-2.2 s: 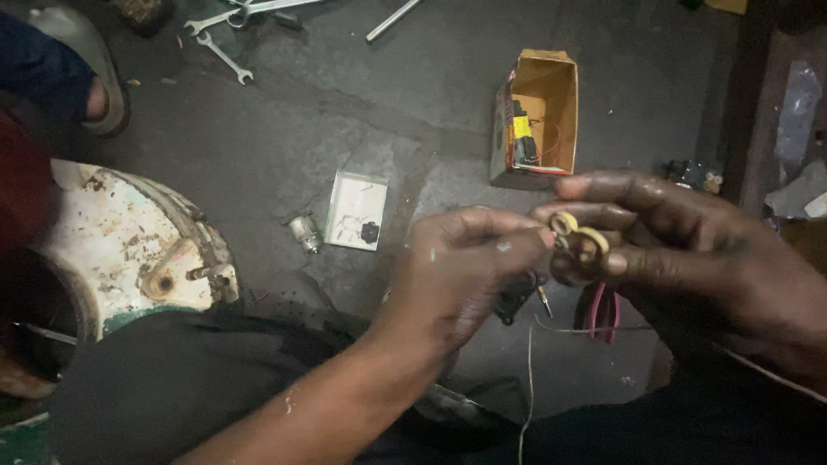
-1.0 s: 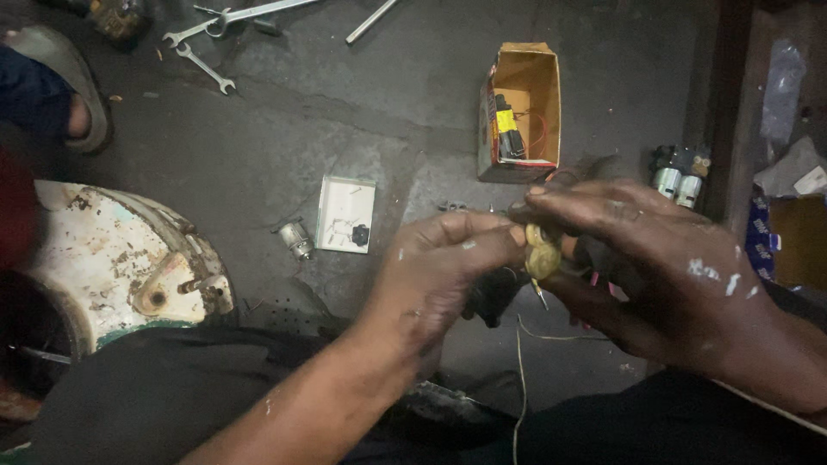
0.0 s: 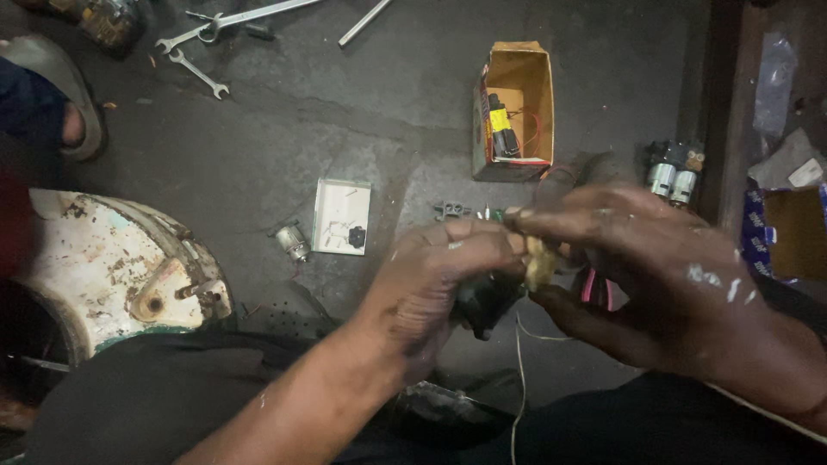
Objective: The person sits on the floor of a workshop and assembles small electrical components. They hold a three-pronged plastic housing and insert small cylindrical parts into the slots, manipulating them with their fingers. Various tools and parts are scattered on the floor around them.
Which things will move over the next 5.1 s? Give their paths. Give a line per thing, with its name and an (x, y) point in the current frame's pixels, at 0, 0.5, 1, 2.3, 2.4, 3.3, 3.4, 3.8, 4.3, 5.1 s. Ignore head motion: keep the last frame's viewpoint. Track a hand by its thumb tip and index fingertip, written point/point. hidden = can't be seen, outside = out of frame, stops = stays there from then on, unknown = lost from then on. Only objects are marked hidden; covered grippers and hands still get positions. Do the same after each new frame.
yellowish three-lobed plastic housing: (538, 262) (542, 252) (537, 255) (536, 250) (539, 246) (537, 244) (537, 244) (538, 243) (538, 250) (524, 245)
black square plastic pump plate: (487, 302) (485, 305) (486, 306) (459, 253) (460, 252) (466, 260) (466, 259) (461, 254) (462, 312) (463, 315)
left hand: (516, 250)/(523, 254) (524, 248)/(520, 250) (514, 243)/(516, 252) (520, 240)/(510, 245) (523, 241)/(506, 238) (527, 252)/(523, 246) (527, 251)/(521, 247) (516, 254)/(516, 241) stops
right hand: (533, 293)/(525, 214) (547, 296)/(529, 218) (548, 294)/(522, 221) (556, 281)/(521, 217) (561, 273)/(526, 207) (565, 258)/(544, 199) (565, 260)/(542, 206) (565, 252)/(546, 208) (538, 260)/(525, 232) (533, 259)/(536, 239)

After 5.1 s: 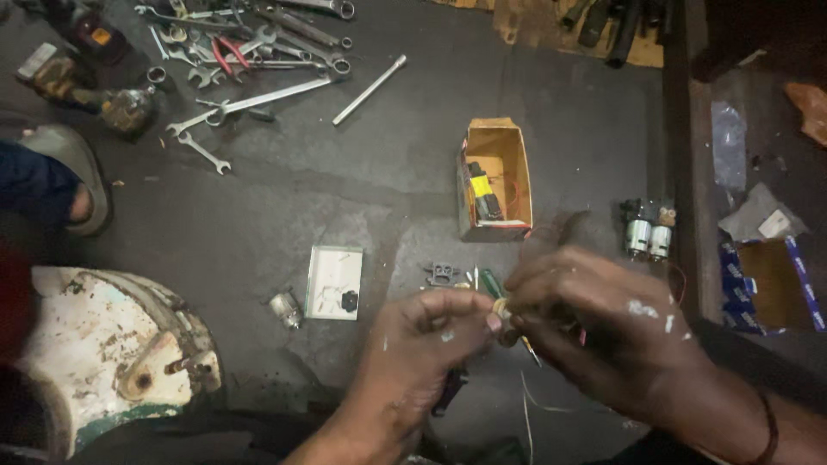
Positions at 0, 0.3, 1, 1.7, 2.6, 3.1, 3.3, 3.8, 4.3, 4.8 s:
yellowish three-lobed plastic housing: (505, 314) (497, 320) (498, 331) (495, 324) (496, 310) (495, 308) (498, 307) (512, 293) stops
black square plastic pump plate: (451, 386) (448, 389) (443, 387) (443, 380) (440, 370) (444, 369) (449, 364) (454, 320) (469, 302) (468, 303)
small white cylindrical valve insert: hidden hidden (494, 319) (490, 314) (488, 300) (488, 298) (490, 297) (504, 282) stops
small white cylindrical valve insert: hidden hidden (496, 346) (488, 339) (480, 326) (482, 326) (486, 321) (500, 307) stops
left hand: (490, 320)/(497, 312) (492, 326)/(496, 325) (482, 323)/(489, 327) (484, 315)/(488, 319) (480, 308)/(481, 306) (479, 302)/(480, 304) (474, 302)/(472, 306) (441, 312)/(449, 283) (448, 297)/(451, 273) (451, 296)/(451, 278)
right hand: (515, 328)/(514, 310) (511, 336)/(506, 311) (522, 325)/(503, 305) (516, 323)/(508, 295) (511, 309)/(514, 301) (514, 319)/(507, 311) (510, 312)/(507, 308) (526, 299)/(523, 293) (523, 299)/(520, 286) (522, 294)/(510, 278)

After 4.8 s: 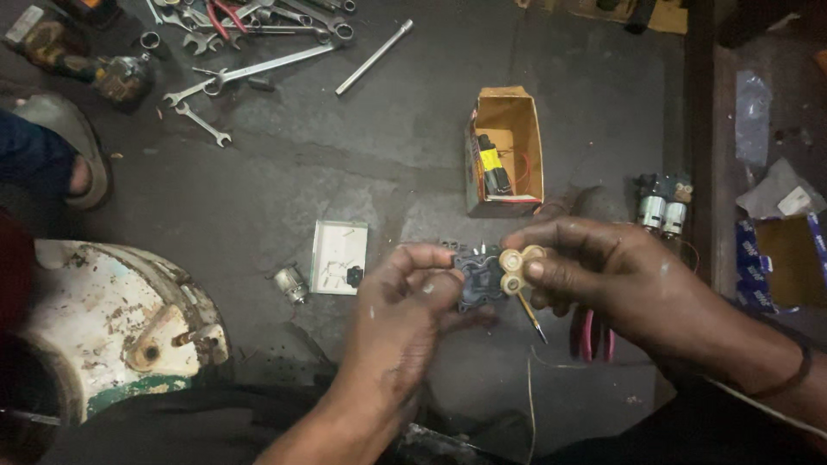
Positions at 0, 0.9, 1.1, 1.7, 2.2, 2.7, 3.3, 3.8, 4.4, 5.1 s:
yellowish three-lobed plastic housing: (521, 269) (516, 267) (512, 267) (508, 271) (499, 276) (496, 282) (496, 284) (498, 290) stops
black square plastic pump plate: (477, 278) (472, 280) (476, 288) (480, 286) (485, 296) (485, 294) (478, 289) (483, 281) (486, 280) (484, 300)
small white cylindrical valve insert: (510, 261) (508, 250) (509, 251) (505, 255) (496, 260) (500, 264) (502, 269) (508, 280) stops
small white cylindrical valve insert: (512, 284) (502, 276) (495, 272) (492, 275) (484, 280) (481, 278) (480, 281) (483, 289) (491, 291) (492, 279)
left hand: (460, 271)/(459, 253) (474, 307)/(459, 248) (482, 316)/(473, 267) (453, 277)/(469, 265) (465, 286)/(471, 270) (479, 284)/(471, 273) (482, 284)/(465, 265) (495, 297)/(470, 273) (502, 299)/(482, 267) (474, 281)/(477, 278)
right hand: (532, 269)/(519, 254) (540, 269)/(531, 253) (541, 275)/(535, 263) (535, 276)/(539, 270) (526, 289)/(530, 271) (514, 297)/(526, 284) (518, 303)/(528, 280) (524, 299)/(520, 280) (527, 294)/(530, 276) (512, 320)/(501, 270)

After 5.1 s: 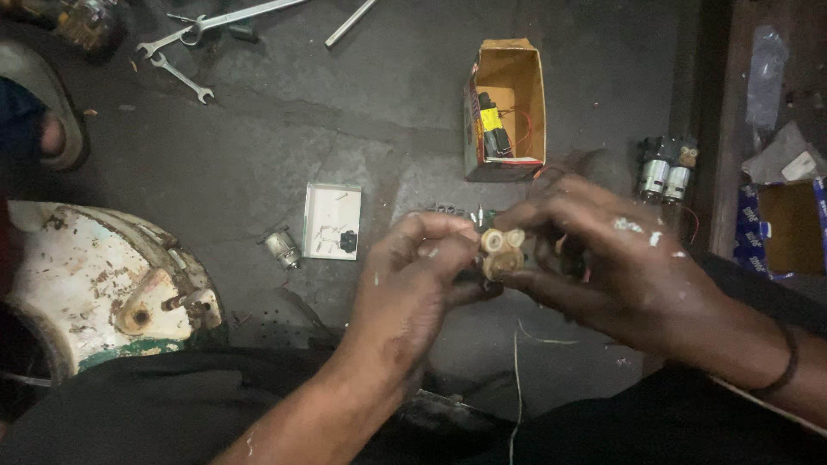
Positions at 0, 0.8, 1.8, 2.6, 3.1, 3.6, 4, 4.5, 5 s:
yellowish three-lobed plastic housing: (501, 251) (543, 225) (520, 261) (515, 266) (520, 253) (511, 267) (518, 272) (513, 267) (525, 251)
black square plastic pump plate: (483, 262) (492, 250) (489, 263) (482, 266) (445, 263) (444, 294) (443, 321) (441, 320) (414, 318)
small white cylindrical valve insert: (514, 238) hidden hidden hidden hidden hidden (525, 256) (517, 244) hidden
small white cylindrical valve insert: (492, 240) (535, 206) (523, 251) hidden hidden hidden hidden hidden hidden
left hand: (473, 242)/(476, 240) (465, 238)/(472, 236) (485, 251)/(481, 246) (479, 242)/(477, 234) (523, 261)/(513, 257) (503, 260)/(507, 254) (504, 254)/(506, 262) (494, 247)/(500, 250) (513, 236)/(507, 233)
right hand: (512, 282)/(502, 231) (562, 228)/(548, 201) (543, 275)/(507, 240) (547, 275)/(536, 257) (541, 257)/(535, 252) (553, 258)/(545, 257) (552, 256)/(545, 259) (548, 241)/(533, 249) (543, 220)/(533, 233)

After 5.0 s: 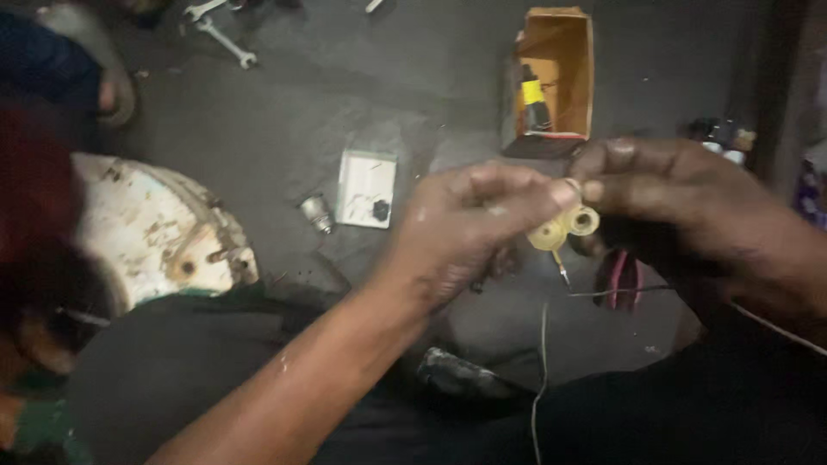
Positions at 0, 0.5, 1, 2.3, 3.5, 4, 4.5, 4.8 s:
yellowish three-lobed plastic housing: (562, 220) (485, 206) (427, 186) (422, 162) (513, 203) stops
black square plastic pump plate: (449, 276) (421, 271) hidden hidden hidden hidden hidden hidden
small white cylindrical valve insert: hidden hidden hidden (404, 147) (511, 185) stops
left hand: (554, 200)/(546, 201) (477, 193)/(481, 187) (401, 161)/(425, 171) (400, 173)/(405, 163) (505, 203)/(501, 200) stops
right hand: (583, 191)/(570, 205) (451, 238)/(447, 224) (370, 299)/(374, 284) (397, 215)/(396, 204) (542, 221)/(552, 188) (552, 215)/(552, 196) (550, 221)/(557, 201) (542, 223)/(559, 196)

